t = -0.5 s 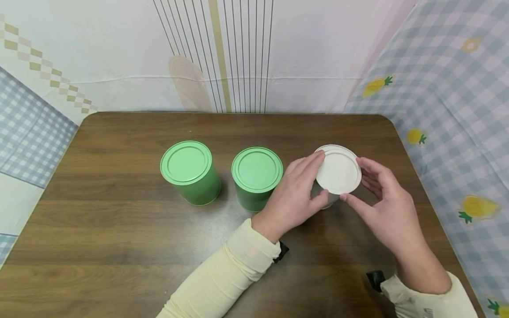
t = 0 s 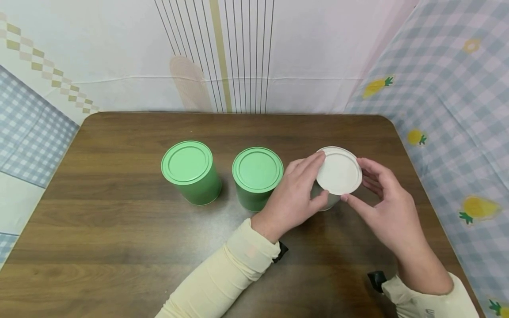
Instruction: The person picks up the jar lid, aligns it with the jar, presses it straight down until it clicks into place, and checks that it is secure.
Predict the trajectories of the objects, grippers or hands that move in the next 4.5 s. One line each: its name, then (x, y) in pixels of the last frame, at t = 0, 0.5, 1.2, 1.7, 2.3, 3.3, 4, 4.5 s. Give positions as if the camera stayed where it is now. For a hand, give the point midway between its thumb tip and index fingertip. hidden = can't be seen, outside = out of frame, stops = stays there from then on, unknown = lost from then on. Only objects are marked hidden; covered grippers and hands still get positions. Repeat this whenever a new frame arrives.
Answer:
right hand: (353, 179) (351, 177) (351, 174) (351, 171) (352, 169) stops

